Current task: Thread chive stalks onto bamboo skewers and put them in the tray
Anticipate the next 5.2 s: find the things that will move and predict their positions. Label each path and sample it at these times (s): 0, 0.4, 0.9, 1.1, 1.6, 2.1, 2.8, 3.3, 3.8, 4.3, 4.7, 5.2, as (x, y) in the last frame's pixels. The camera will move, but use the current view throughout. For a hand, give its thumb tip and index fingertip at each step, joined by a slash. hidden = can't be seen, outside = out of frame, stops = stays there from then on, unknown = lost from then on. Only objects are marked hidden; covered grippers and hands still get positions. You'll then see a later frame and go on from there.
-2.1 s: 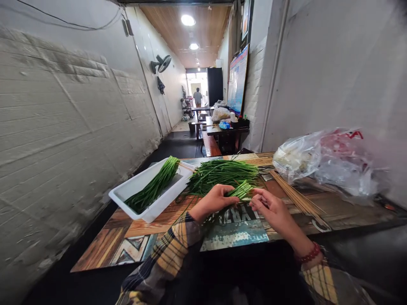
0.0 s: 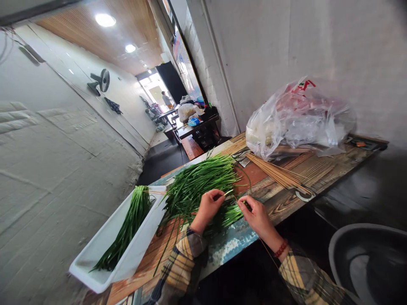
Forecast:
bamboo skewer: (262, 242) (251, 231) (250, 230) (252, 233) (251, 234) (253, 236) (254, 236) (256, 241) (257, 242) (257, 244) (256, 243) (253, 239)
left hand: (226, 196)/(226, 197) (224, 197)/(228, 195) (226, 203)/(230, 201) (227, 204)/(230, 204) (226, 203)/(229, 204) (226, 203)/(230, 203) (227, 204)/(231, 203) (226, 204)/(230, 203) (229, 208)/(234, 209) (215, 195)/(220, 194) (221, 197)/(227, 195) (222, 196)/(223, 198)
right hand: (239, 201)/(238, 205) (232, 203)/(230, 204) (234, 206)/(233, 204) (235, 206)/(234, 204) (234, 207)/(231, 204) (235, 208)/(232, 204) (235, 206)/(234, 198) (235, 207)/(234, 198) (236, 207)/(236, 204) (237, 204)/(238, 205) (236, 205)/(237, 206) (233, 204)/(235, 205)

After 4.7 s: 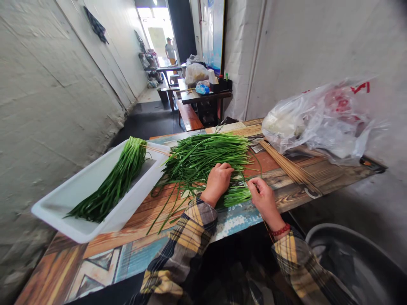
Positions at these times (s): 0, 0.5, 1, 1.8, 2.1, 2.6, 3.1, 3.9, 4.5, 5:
left hand: (231, 173)/(235, 173) (232, 173)/(233, 175) (237, 173)/(238, 176) (240, 177)/(243, 179) (241, 177)/(243, 179) (241, 178)/(245, 180) (241, 180)/(245, 182) (228, 172)/(233, 172) (232, 174)/(234, 176) (238, 177)/(240, 180)
right hand: (249, 184)/(247, 186) (247, 183)/(245, 184) (248, 181)/(243, 179) (249, 181)/(244, 179) (249, 181)/(243, 179) (249, 182)/(244, 179) (249, 182)/(249, 173) (251, 181)/(249, 181) (249, 181)/(246, 181) (248, 182)/(244, 180)

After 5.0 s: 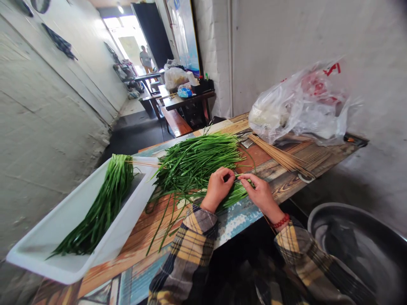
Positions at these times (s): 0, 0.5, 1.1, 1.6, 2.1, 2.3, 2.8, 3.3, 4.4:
left hand: (232, 177)/(234, 180) (234, 177)/(237, 180) (234, 177)/(237, 180) (234, 178)/(237, 181) (234, 178)/(237, 181) (234, 178)/(238, 181) (237, 180)/(240, 183) (231, 177)/(238, 177) (225, 176)/(225, 174)

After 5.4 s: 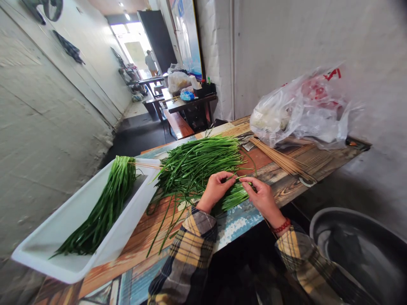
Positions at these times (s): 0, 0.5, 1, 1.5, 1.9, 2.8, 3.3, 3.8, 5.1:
left hand: (237, 180)/(237, 179) (237, 181)/(238, 180) (237, 181)/(240, 181) (237, 182)/(241, 183) (234, 181)/(239, 180) (235, 182)/(239, 181) (234, 181)/(237, 181) (235, 182)/(238, 182) (222, 173)/(227, 171)

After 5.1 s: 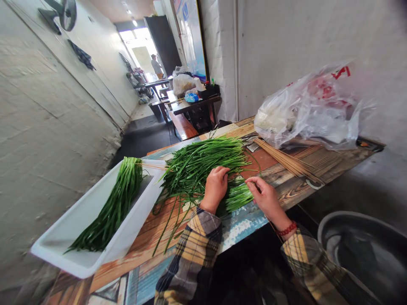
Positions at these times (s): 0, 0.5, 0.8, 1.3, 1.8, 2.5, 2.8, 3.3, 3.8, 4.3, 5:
left hand: (226, 174)/(232, 172) (226, 177)/(228, 179) (225, 177)/(228, 177) (237, 178)/(239, 181) (239, 179)/(240, 182) (240, 181)/(243, 181) (240, 181)/(243, 181) (240, 182)/(244, 181) (240, 182)/(243, 183) (234, 178)/(239, 176) (228, 178)/(232, 178)
right hand: (248, 183)/(246, 183) (248, 184)/(245, 184) (248, 184)/(245, 184) (248, 184)/(244, 182) (248, 184)/(244, 182) (248, 184)/(244, 182) (249, 184)/(244, 182) (249, 183)/(249, 172) (249, 184)/(248, 177) (250, 183)/(249, 181) (244, 188)/(244, 193)

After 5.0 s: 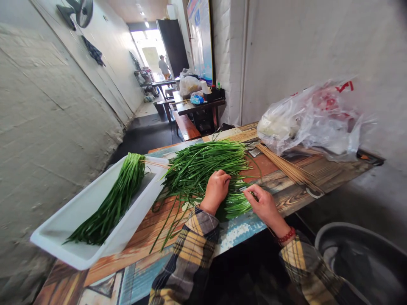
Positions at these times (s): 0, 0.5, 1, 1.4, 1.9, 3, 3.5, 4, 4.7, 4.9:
left hand: (229, 180)/(233, 181) (227, 179)/(228, 182) (228, 177)/(230, 180) (229, 178)/(231, 180) (239, 182)/(242, 183) (241, 185)/(242, 187) (242, 185)/(243, 186) (243, 188)/(245, 190) (240, 185)/(242, 186) (239, 182)/(240, 184)
right hand: (245, 192)/(245, 197) (245, 191)/(244, 195) (246, 190)/(243, 191) (247, 190)/(244, 191) (249, 188)/(245, 186) (250, 188)/(244, 186) (250, 188)/(244, 187) (250, 188)/(249, 179) (249, 188)/(248, 186) (249, 189)/(247, 187)

